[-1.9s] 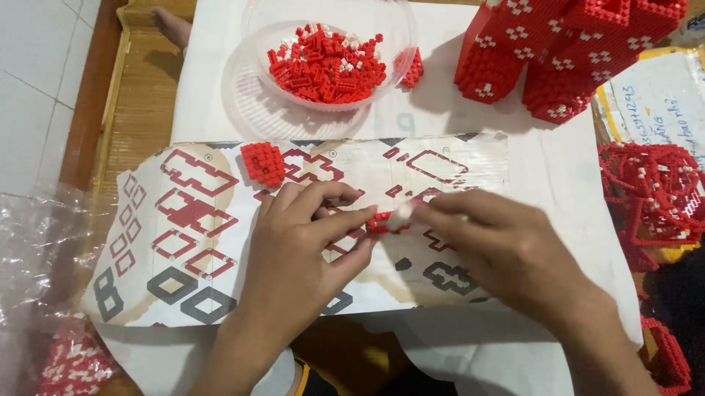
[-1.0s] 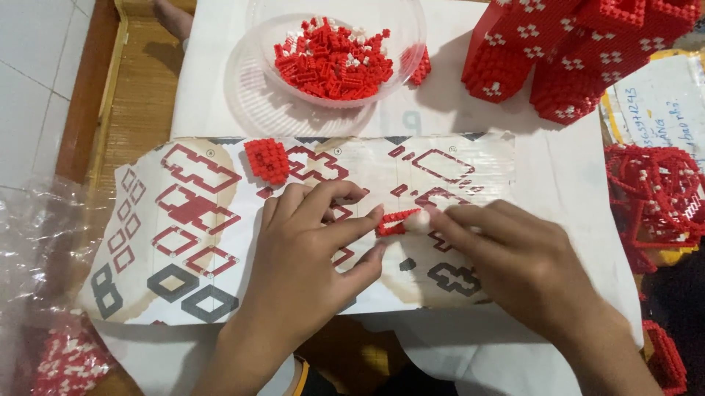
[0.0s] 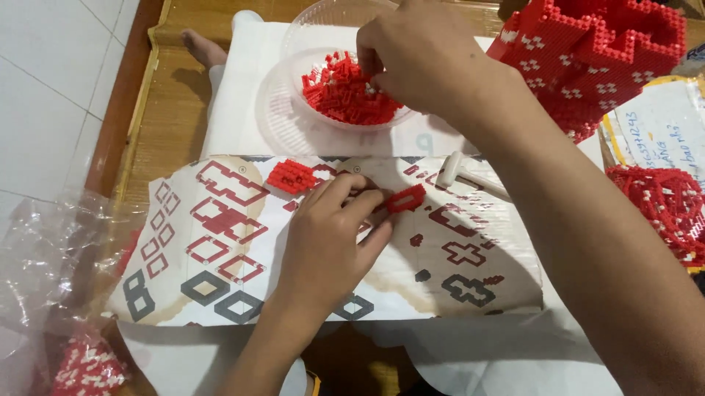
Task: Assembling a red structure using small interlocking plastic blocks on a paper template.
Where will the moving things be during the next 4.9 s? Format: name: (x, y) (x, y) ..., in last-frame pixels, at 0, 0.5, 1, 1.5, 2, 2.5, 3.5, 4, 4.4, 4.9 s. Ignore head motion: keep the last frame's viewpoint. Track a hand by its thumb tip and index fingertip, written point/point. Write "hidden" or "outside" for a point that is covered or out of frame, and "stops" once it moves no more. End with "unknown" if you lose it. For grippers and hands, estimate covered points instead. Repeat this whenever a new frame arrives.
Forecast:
flat red rectangular block frame: (404, 199) (398, 201) (399, 210) (398, 212) (400, 213) (400, 213) (398, 241) (396, 239) (396, 239) (497, 167)
chunky rounded red block assembly: (292, 177) (292, 177) (292, 177) (292, 177) (292, 177) (292, 177) (292, 177) (297, 177) (304, 191) (311, 204)
left hand: (386, 218)/(384, 198) (398, 241)/(390, 201) (403, 232)/(397, 215) (401, 233)/(398, 218) (403, 234)/(395, 226) (402, 235)/(394, 227) (357, 253)/(388, 238) (315, 190)/(306, 153) (329, 205)/(313, 178) (341, 220)/(318, 189)
right hand: (389, 69)/(375, 69) (426, 191)/(420, 189) (431, 225)/(421, 218) (424, 229)/(413, 220) (423, 228)/(415, 222) (421, 230)/(417, 224) (470, 234)/(463, 208) (469, 235)/(467, 210) (436, 252)/(436, 219) (497, 185)/(508, 161)

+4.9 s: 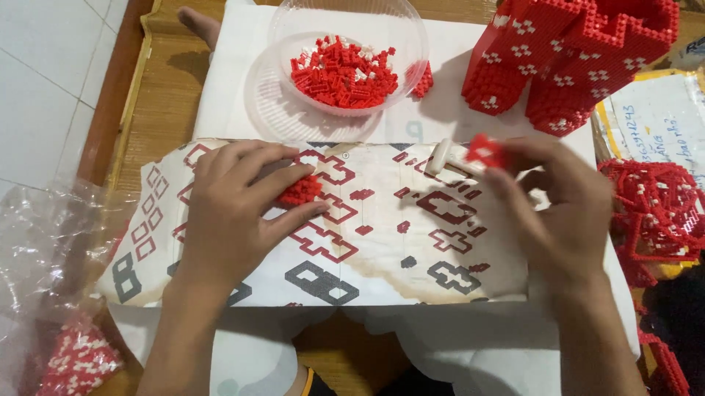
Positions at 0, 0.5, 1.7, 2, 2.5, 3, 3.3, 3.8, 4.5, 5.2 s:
flat red rectangular block frame: (485, 153) (538, 133) (519, 140) (518, 141) (514, 141) (513, 140) (513, 140) (515, 147) (514, 151) (494, 134)
chunky rounded red block assembly: (300, 190) (292, 187) (419, 134) (421, 141) (410, 143) (419, 146) (414, 147) (408, 142) stops
left hand: (328, 205)/(305, 174) (321, 205)/(294, 171) (399, 138)/(409, 121) (410, 156)/(425, 123) (408, 145)/(415, 116) (412, 164)/(429, 117) (405, 166)/(419, 118) (401, 162)/(407, 118) (404, 158)/(404, 112) (406, 158)/(406, 111)
right hand: (485, 171)/(497, 147) (538, 151)/(544, 125) (519, 157)/(525, 130) (516, 158)/(524, 129) (514, 158)/(520, 131) (512, 158)/(521, 130) (513, 158)/(521, 130) (511, 158)/(519, 135) (509, 161)/(532, 141) (497, 145)/(508, 106)

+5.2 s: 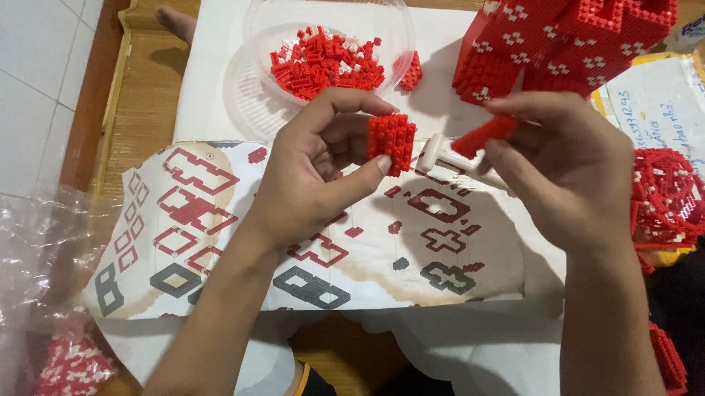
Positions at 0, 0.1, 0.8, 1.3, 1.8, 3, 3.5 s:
flat red rectangular block frame: (483, 135) (453, 130) (437, 127) (446, 121) (441, 127) (421, 135) (412, 138)
chunky rounded red block assembly: (390, 143) (388, 139) (382, 134) (385, 137) (387, 138) (392, 121) (400, 121)
left hand: (389, 165)/(387, 114) (388, 163)/(383, 110) (384, 156)/(379, 106) (385, 159)/(378, 109) (390, 162)/(380, 112) (397, 150)/(398, 95) (389, 147)/(399, 92)
right hand: (485, 147)/(496, 105) (457, 141)/(452, 87) (442, 151)/(439, 87) (453, 146)/(453, 93) (449, 150)/(450, 99) (436, 157)/(439, 124) (423, 155)/(423, 126)

